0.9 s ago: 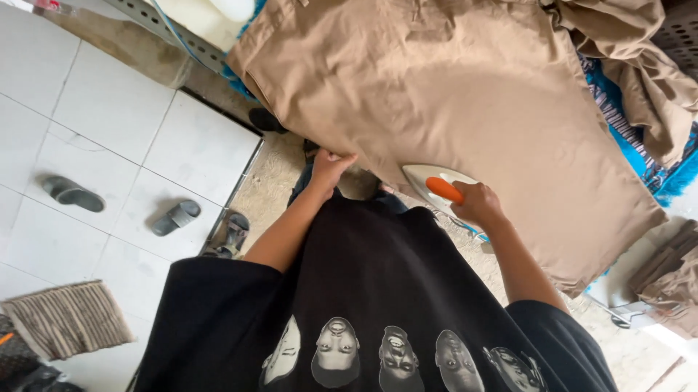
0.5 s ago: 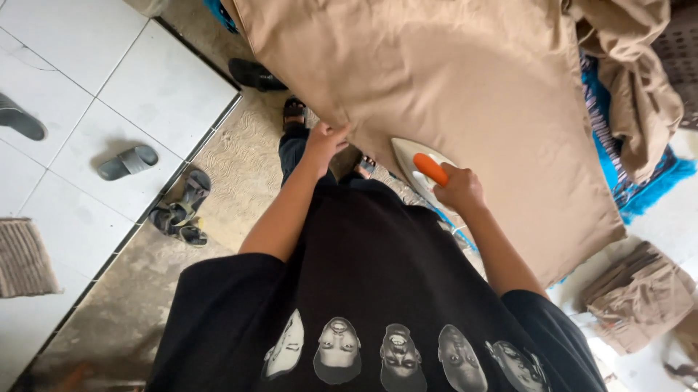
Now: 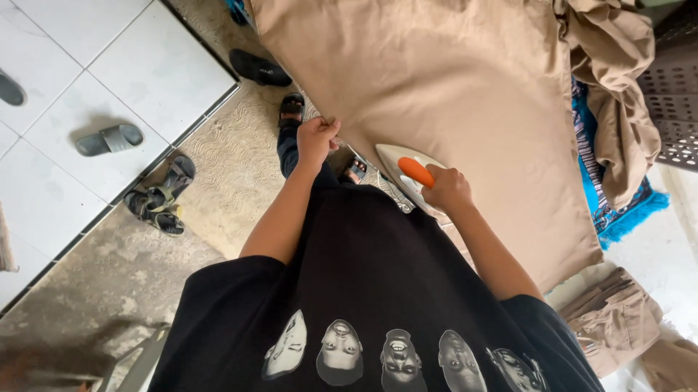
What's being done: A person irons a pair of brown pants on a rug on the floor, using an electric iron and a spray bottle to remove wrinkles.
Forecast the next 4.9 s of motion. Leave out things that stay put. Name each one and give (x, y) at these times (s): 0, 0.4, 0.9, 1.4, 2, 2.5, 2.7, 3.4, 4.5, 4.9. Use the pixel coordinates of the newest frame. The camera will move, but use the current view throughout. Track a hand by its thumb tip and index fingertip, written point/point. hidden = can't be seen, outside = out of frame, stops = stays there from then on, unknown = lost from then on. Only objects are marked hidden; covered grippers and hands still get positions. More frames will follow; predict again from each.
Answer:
white electric iron with orange handle: (412, 177) (386, 153) (376, 139) (386, 124) (441, 137) (411, 146) (371, 124) (441, 71) (466, 27) (462, 42)
brown pants: (453, 98) (450, 91) (450, 91) (454, 82) (447, 84) (452, 81) (448, 90) (429, 85) (420, 76) (425, 66)
left hand: (340, 122)/(337, 126) (330, 118)/(333, 121) (329, 119)/(334, 128) (329, 120)/(333, 131) (330, 117)/(333, 124) (331, 96)/(323, 98) (323, 68)/(310, 78) (289, 25)/(272, 31) outside outside
right hand: (425, 190)/(427, 180) (398, 167)/(400, 156) (388, 155)/(390, 144) (400, 133)/(403, 123) (454, 151)/(454, 139) (419, 162)/(417, 146) (381, 140)/(382, 130) (444, 81)/(445, 75) (478, 40)/(475, 32) (468, 57)/(471, 46)

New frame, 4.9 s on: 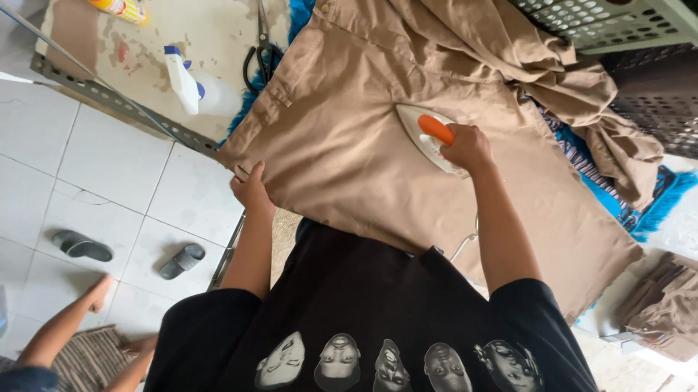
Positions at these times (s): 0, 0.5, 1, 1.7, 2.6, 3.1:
white electric iron with orange handle: (433, 136) (462, 195) (592, 269) (551, 294) (230, 207) (140, 141)
brown pants: (409, 166) (416, 160) (427, 167) (443, 182) (422, 163) (422, 163)
left hand: (265, 157)/(238, 172) (283, 183)/(272, 183) (306, 199)/(306, 188) (316, 213)/(317, 198) (255, 241)/(222, 224) (151, 168)/(122, 160)
right hand: (442, 150)/(442, 135) (465, 211)/(474, 203) (580, 272)/(596, 278) (547, 304)/(556, 312) (254, 236)/(243, 236) (159, 174)/(150, 169)

